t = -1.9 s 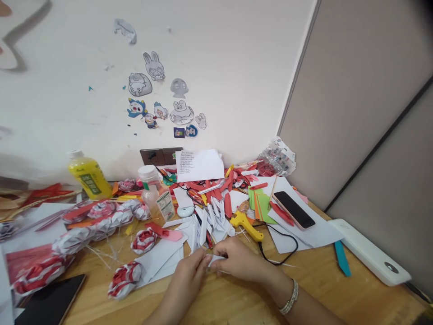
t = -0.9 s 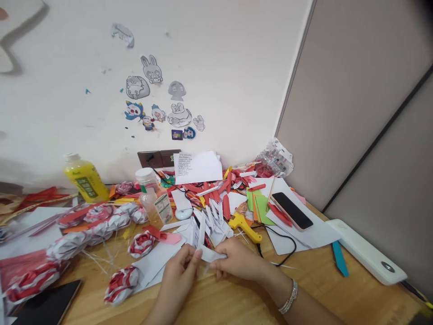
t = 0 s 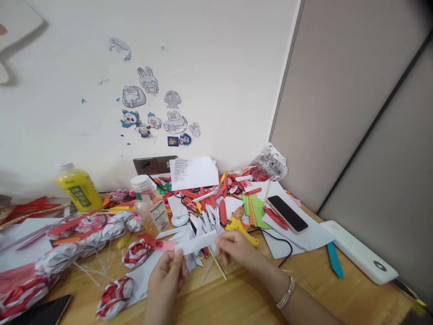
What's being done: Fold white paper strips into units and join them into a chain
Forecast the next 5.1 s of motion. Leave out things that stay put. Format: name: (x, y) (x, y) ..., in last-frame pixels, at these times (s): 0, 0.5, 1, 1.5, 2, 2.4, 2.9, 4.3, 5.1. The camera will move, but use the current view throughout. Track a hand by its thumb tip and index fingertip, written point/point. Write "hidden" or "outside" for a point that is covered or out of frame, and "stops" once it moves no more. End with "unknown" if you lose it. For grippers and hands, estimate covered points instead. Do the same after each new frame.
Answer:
white folded paper strip: (196, 244) (213, 249) (210, 250) (201, 275) (198, 260) (203, 270) (207, 274) (216, 283) (217, 286)
left hand: (184, 249)/(184, 270) (204, 259)/(203, 285) (205, 261)/(202, 282) (201, 256)/(215, 278) (201, 260)/(206, 276) (201, 264)/(205, 276) (200, 261)/(198, 274) (206, 260)/(206, 273) (205, 261)/(206, 275)
right hand: (216, 238)/(220, 256) (200, 259)/(206, 270) (220, 232)/(226, 248) (205, 257)/(211, 264) (206, 250)/(201, 254) (207, 257)/(216, 271) (208, 260)/(211, 266) (206, 257)/(209, 265) (207, 261)/(208, 267)

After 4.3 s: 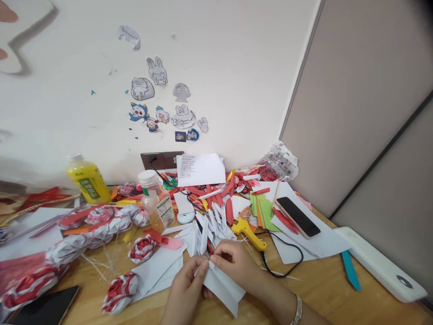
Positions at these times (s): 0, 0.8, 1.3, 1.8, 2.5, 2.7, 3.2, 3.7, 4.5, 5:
white folded paper strip: (223, 285) (223, 289) (217, 280) (212, 250) (206, 239) (208, 240) (208, 241) (211, 242) (204, 246) (204, 269)
left hand: (212, 260)/(212, 274) (211, 262)/(212, 276) (213, 271)/(210, 289) (205, 257)/(204, 272) (208, 257)/(206, 271) (210, 259)/(209, 274) (213, 261)/(210, 276) (213, 263)/(212, 274) unknown
right hand: (213, 257)/(215, 265) (213, 261)/(214, 267) (212, 262)/(212, 267) (220, 256)/(211, 258) (210, 262)/(211, 264) (212, 259)/(211, 262) (212, 260)/(210, 261) (212, 262)/(206, 257) (216, 261)/(210, 250) (211, 271)/(205, 249)

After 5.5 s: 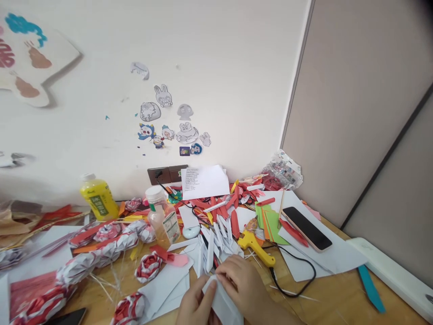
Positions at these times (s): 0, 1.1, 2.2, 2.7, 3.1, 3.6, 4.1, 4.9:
white folded paper strip: (224, 303) (229, 306) (223, 297) (213, 264) (216, 265) (214, 258) (212, 263) (212, 264)
left hand: (219, 279)/(220, 293) (217, 277)/(220, 288) (213, 275)/(214, 280) (205, 273)/(202, 282) (208, 275)/(206, 287) (219, 278)/(215, 294) (218, 281)/(218, 303) (223, 283)/(220, 306)
right hand: (220, 276)/(215, 280) (220, 280)/(220, 282) (227, 264)/(229, 275) (216, 295)/(206, 288) (216, 293)/(214, 299) (221, 273)/(220, 281) (220, 279)/(215, 277) (220, 278)/(218, 279)

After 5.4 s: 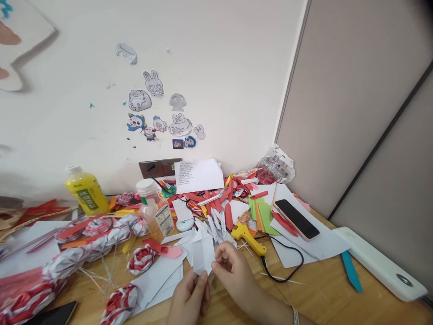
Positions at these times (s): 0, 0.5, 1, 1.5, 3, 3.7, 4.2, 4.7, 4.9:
white folded paper strip: (203, 255) (212, 254) (213, 260) (209, 260) (211, 278) (214, 279) (221, 277) (208, 262) (203, 261)
left hand: (211, 268)/(208, 290) (207, 267)/(209, 289) (204, 258)/(205, 265) (194, 258)/(198, 252) (211, 268)/(211, 275) (210, 265)/(207, 280) unknown
right hand: (215, 265)/(216, 261) (224, 244)/(222, 241) (222, 249)/(218, 250) (220, 248)/(215, 245) (213, 266)/(211, 269) (218, 262)/(212, 262) (219, 249)/(218, 245) (218, 249)/(213, 254) (211, 264)/(209, 263)

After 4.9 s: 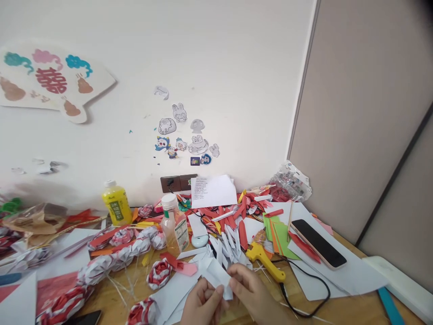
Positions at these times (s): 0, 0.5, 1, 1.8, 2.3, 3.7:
white folded paper strip: (219, 279) (223, 280) (223, 280) (229, 281) (225, 278) (226, 284)
left hand: (225, 283)/(220, 295) (218, 276)/(218, 281) (217, 278)/(219, 272) (224, 281)/(224, 294) (218, 277)/(219, 271) (222, 282)/(224, 274)
right hand: (228, 284)/(225, 282) (234, 278)/(231, 280) (234, 280)/(226, 275) (238, 271)/(232, 267) (235, 266)/(231, 263) (235, 279)/(225, 276)

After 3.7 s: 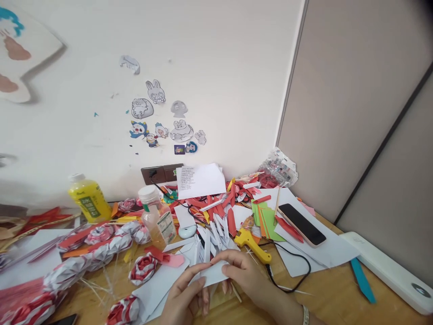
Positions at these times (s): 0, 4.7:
left hand: (208, 273)/(211, 265) (210, 271)/(210, 283)
right hand: (222, 268)/(212, 266) (214, 271)/(215, 279)

